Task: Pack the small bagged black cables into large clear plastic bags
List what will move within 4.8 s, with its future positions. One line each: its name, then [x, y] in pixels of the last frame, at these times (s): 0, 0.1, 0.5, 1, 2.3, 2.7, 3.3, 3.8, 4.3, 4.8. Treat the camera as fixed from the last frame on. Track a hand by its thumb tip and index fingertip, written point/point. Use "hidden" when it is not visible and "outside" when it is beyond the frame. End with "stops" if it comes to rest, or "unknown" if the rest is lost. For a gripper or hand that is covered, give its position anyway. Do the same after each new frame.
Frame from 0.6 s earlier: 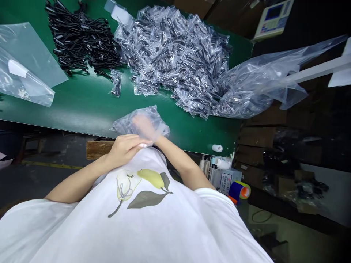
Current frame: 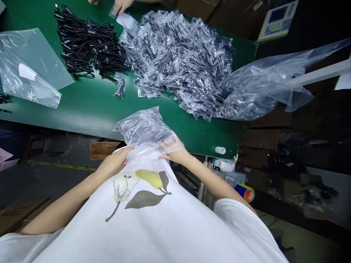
large clear plastic bag of bagged cables: [146, 133] [147, 131] [145, 133] [138, 133] [148, 128] [270, 128] [277, 111] [244, 116] [245, 123] [245, 123]
left hand: [126, 159]/[133, 149] [125, 148]/[128, 145] [115, 116]/[117, 110] [108, 123]/[113, 108] unknown
right hand: [159, 153]/[157, 144] [170, 148]/[168, 148] [167, 161]/[163, 164] [140, 144]/[129, 140] [198, 130]/[193, 136] [336, 145]/[320, 142] [303, 116]/[310, 110] [247, 120]/[252, 117] unknown

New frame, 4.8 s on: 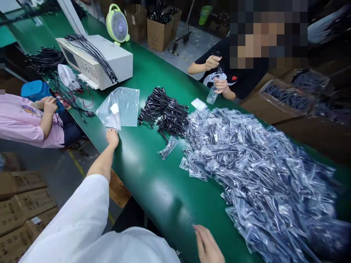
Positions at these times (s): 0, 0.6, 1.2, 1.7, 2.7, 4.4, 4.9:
large clear plastic bag with white label: [119, 108] [102, 162] [87, 216] [141, 176] [155, 170] hidden [169, 170]
heap of small bagged black cables: [258, 172] [258, 172] [258, 172] [258, 172] [258, 172] [223, 172] [221, 187]
left hand: [120, 132]/[118, 131] [84, 209]/[87, 212] [57, 222]/[50, 228] [92, 165]/[91, 168] [154, 173]/[153, 176] [259, 135]/[252, 132] [248, 154]/[243, 148]
right hand: [195, 232]/[190, 228] [135, 153]/[134, 155] [111, 184]/[114, 187] [184, 203]/[188, 193] [166, 194]/[159, 205] [280, 145]/[273, 143] [266, 165]/[259, 162]

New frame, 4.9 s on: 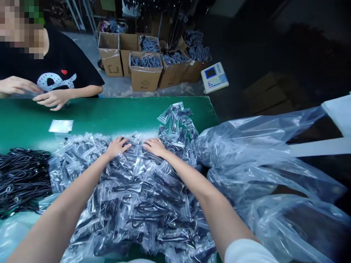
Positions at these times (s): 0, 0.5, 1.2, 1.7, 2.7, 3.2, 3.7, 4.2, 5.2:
heap of small bagged black cables: [134, 194] [127, 182] [138, 177] [123, 194] stops
right hand: [142, 145]/[142, 143] [169, 113]/[175, 107] [172, 147]/[171, 142] [146, 228]/[145, 218] [162, 243]/[157, 232] outside/[125, 261] [160, 234]/[153, 216] [153, 225]/[150, 220] [110, 181]/[113, 182]

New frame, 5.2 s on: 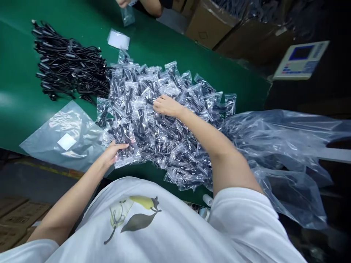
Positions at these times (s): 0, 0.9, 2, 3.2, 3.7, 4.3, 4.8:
large clear plastic bag with white label: [67, 139] [67, 139] [68, 141] [32, 200] [24, 235] [67, 161] [67, 161]
bunch of small bagged black cables: [124, 140] [127, 161] [117, 179] hidden hidden hidden hidden
left hand: [130, 145]/[130, 140] [127, 177]/[131, 155] [102, 166]/[102, 166] [42, 246]/[81, 219] outside [118, 176]/[124, 172] [140, 150]/[142, 145]
right hand: [158, 105]/[157, 109] [119, 162]/[125, 155] [110, 179]/[113, 173] unknown

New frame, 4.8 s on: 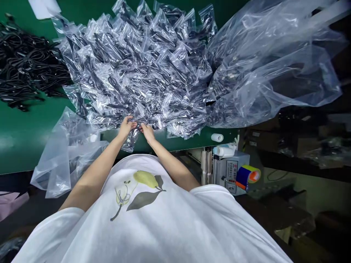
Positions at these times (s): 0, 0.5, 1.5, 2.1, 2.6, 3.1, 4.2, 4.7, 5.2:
large clear plastic bag with white label: [67, 152] [67, 152] [67, 152] [67, 152] [67, 152] [67, 152] [51, 166] [83, 159] [79, 164]
bunch of small bagged black cables: [132, 135] [132, 138] [127, 140] [108, 134] [111, 127] [113, 125] [73, 162] [73, 161] hidden
left hand: [134, 123]/[133, 118] [133, 136]/[126, 131] [121, 106]/[124, 107] [113, 134]/[114, 137] [116, 128]/[115, 124] [121, 129]/[118, 122] [22, 199]/[41, 188] [62, 208]/[68, 193] unknown
right hand: [142, 123]/[140, 127] [140, 117]/[138, 123] [147, 139]/[145, 138] [131, 113]/[130, 120] [132, 73]/[135, 76] [132, 95]/[135, 99] [71, 170]/[64, 168] [66, 163]/[67, 164] [73, 175]/[62, 171]

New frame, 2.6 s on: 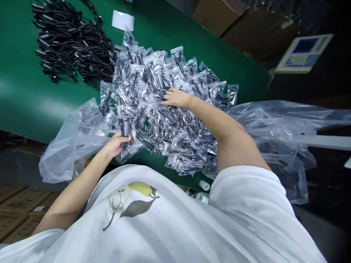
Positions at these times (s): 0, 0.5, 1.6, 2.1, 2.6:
large clear plastic bag with white label: [74, 141] [74, 141] [55, 147] [83, 149] [75, 151]
bunch of small bagged black cables: [127, 134] [129, 134] [73, 148] [69, 143] hidden
left hand: [133, 139]/[131, 133] [136, 142]/[134, 133] [10, 168]/[33, 163] [45, 196]/[59, 182] unknown
right hand: [165, 99]/[166, 102] [159, 119]/[159, 122] [68, 155]/[61, 150] [61, 142]/[60, 144] [64, 159]/[56, 150]

